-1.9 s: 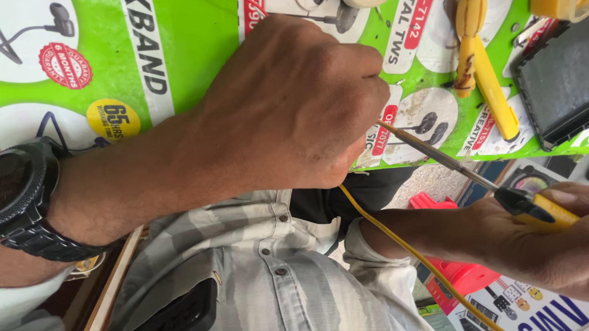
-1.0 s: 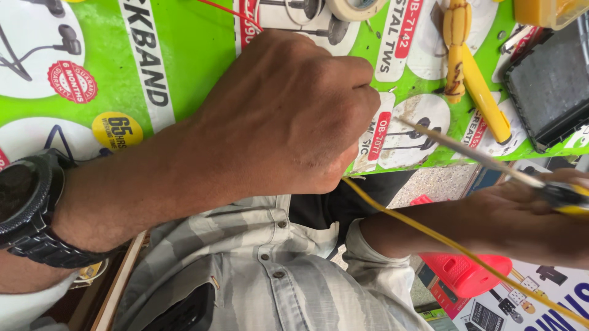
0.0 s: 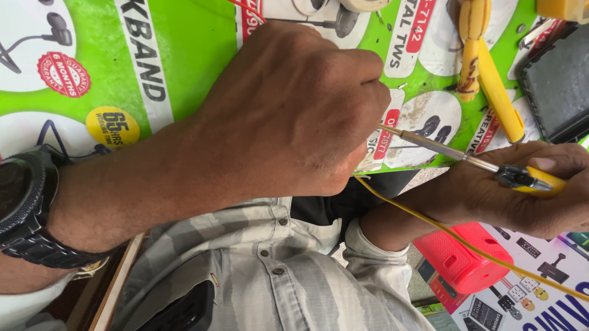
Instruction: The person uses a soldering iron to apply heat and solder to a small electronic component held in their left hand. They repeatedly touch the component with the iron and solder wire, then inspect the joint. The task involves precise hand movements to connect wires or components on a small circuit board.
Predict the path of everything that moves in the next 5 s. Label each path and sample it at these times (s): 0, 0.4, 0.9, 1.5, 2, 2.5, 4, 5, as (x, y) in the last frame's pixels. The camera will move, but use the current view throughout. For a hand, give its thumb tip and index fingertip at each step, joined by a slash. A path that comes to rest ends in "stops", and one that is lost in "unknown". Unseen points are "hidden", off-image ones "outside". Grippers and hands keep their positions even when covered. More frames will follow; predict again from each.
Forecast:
yellow corded soldering iron: (521, 177) (522, 178) (525, 198) (506, 213) (504, 212) (505, 211) (526, 187) (510, 186)
right hand: (584, 204)/(550, 176) (579, 157)/outside outside/(543, 213) outside outside outside/(578, 232) outside/(556, 179) (582, 206)/(553, 175)

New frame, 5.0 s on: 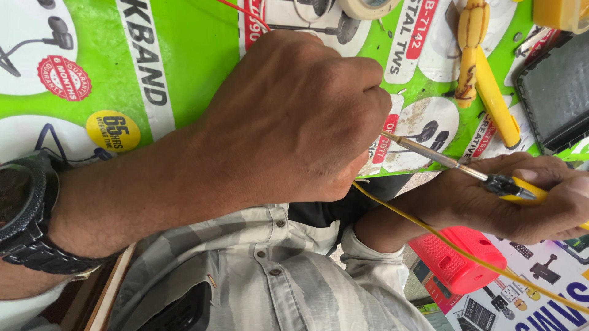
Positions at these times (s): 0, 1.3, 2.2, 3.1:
yellow corded soldering iron: (510, 188) (506, 216) (503, 218) (531, 200)
right hand: (581, 207)/(552, 177) outside/(558, 242) (549, 203)/(550, 211) outside/(551, 197)

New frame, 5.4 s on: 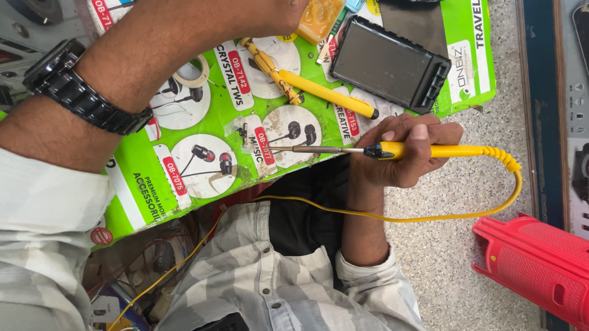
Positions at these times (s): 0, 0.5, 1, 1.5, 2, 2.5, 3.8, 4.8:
yellow corded soldering iron: (382, 151) (381, 151) (381, 145) (367, 152) (347, 154) (354, 153) (319, 150) (329, 151)
small bundle of solder wire: hidden hidden hidden (171, 178) hidden hidden hidden (186, 171)
right hand: (426, 128)/(426, 136) (425, 127)/(424, 136) (422, 120)/(423, 130) (405, 131)/(396, 134) (376, 137)/(353, 139) (372, 140)/(368, 137) (340, 123)/(337, 135) (362, 126)/(364, 138)

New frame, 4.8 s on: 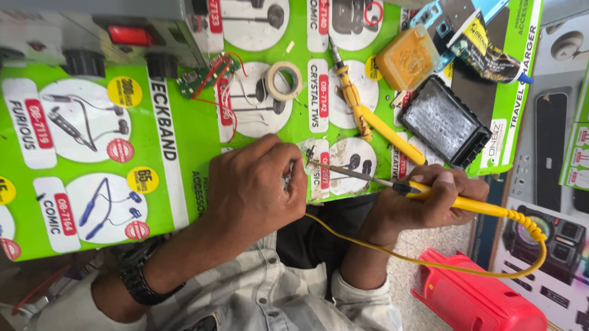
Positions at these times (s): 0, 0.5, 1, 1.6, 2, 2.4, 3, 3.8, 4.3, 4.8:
yellow corded soldering iron: (408, 188) (415, 189) (408, 185) (407, 194) (401, 206) (436, 199) (417, 193) (409, 188) stops
right hand: (451, 177)/(450, 188) (458, 176)/(454, 184) (450, 175)/(448, 184) (454, 183)/(456, 200) (454, 200)/(456, 219) (489, 202)/(474, 199) (466, 183)/(460, 185) (454, 174)/(455, 181) (450, 177)/(447, 187) (449, 172)/(445, 182)

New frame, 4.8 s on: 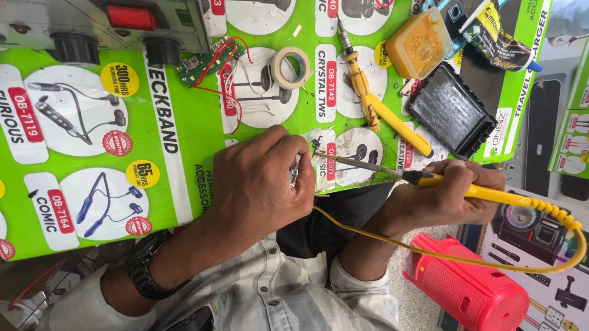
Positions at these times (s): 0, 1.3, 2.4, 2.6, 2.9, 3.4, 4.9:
yellow corded soldering iron: (420, 178) (421, 180) (433, 176) (428, 175) (426, 175) (423, 174) (419, 181)
right hand: (461, 166)/(457, 177) (466, 164)/(465, 177) (482, 159)/(467, 168) (476, 159)/(467, 164) (474, 160)/(467, 167) (469, 161)/(465, 168) (468, 168)/(461, 177)

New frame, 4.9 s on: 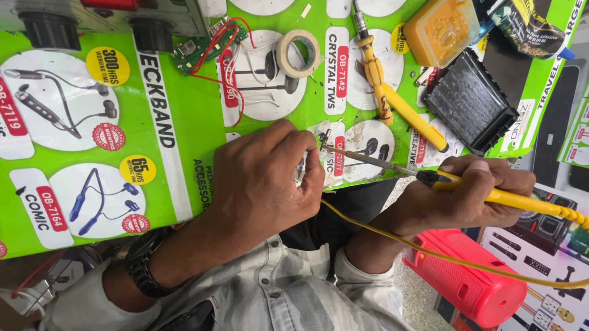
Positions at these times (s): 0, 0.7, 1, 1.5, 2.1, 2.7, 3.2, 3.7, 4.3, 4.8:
yellow corded soldering iron: (434, 180) (432, 186) (471, 177) (461, 183) (465, 179) (450, 181) (462, 195) (459, 202) (424, 199) (416, 190)
right hand: (490, 168)/(482, 178) (489, 179)/(485, 190) (529, 174)/(503, 174) (523, 199)/(503, 185) (528, 181)/(502, 179) (501, 191)/(541, 187) (487, 215)/(479, 206) (485, 226)/(472, 200) (434, 215)/(450, 198) (433, 201)/(454, 192)

